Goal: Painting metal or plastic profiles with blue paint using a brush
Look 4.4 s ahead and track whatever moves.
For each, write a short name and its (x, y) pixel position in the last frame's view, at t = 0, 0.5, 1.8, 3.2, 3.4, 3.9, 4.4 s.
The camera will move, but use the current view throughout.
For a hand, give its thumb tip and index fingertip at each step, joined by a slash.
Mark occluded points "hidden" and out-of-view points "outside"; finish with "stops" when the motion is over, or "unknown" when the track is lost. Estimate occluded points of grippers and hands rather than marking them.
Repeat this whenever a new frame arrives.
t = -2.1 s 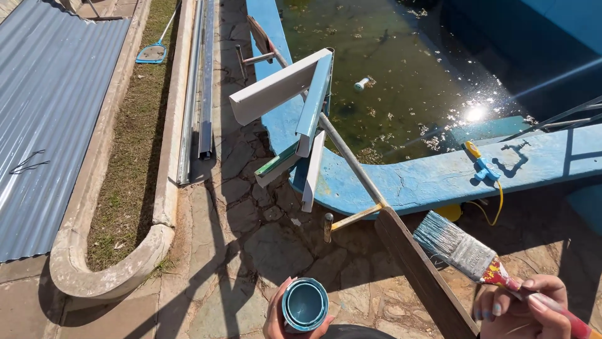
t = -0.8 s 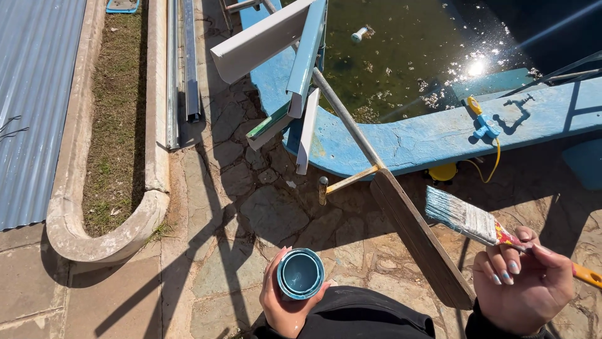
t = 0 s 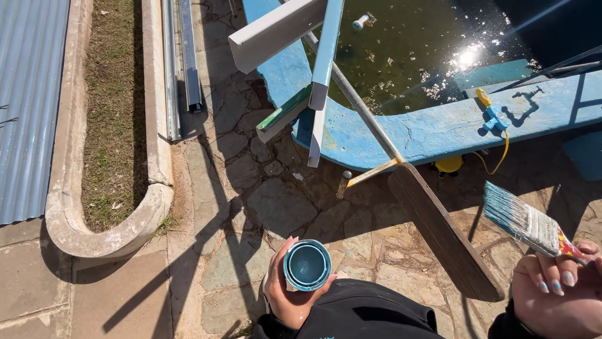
small open can of blue paint: (307, 266) (211, 263) (181, 261) stops
paintbrush with red and orange handle: (547, 235) (452, 247) (412, 297) (430, 309) (431, 311) (423, 299) (426, 294)
left hand: (332, 276)/(289, 244) (238, 273)/(198, 239) (204, 275)/(176, 235) (196, 279)/(170, 236) (195, 277)/(169, 236) (194, 277)/(165, 235) (198, 276)/(170, 234)
right hand: (593, 258)/(582, 255) (488, 276)/(474, 274) (444, 338)/(430, 331) outside outside outside (449, 335)/outside

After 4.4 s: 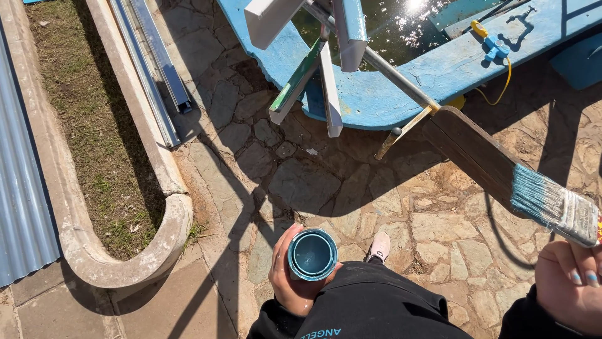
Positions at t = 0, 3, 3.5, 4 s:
small open can of blue paint: (312, 255) (539, 186) (442, 210) (324, 249)
paintbrush with red and orange handle: (579, 219) hidden hidden (560, 153)
left hand: (340, 264)/(296, 230) (566, 199)/(519, 160) (468, 223)/(424, 183) (352, 254)/(299, 227)

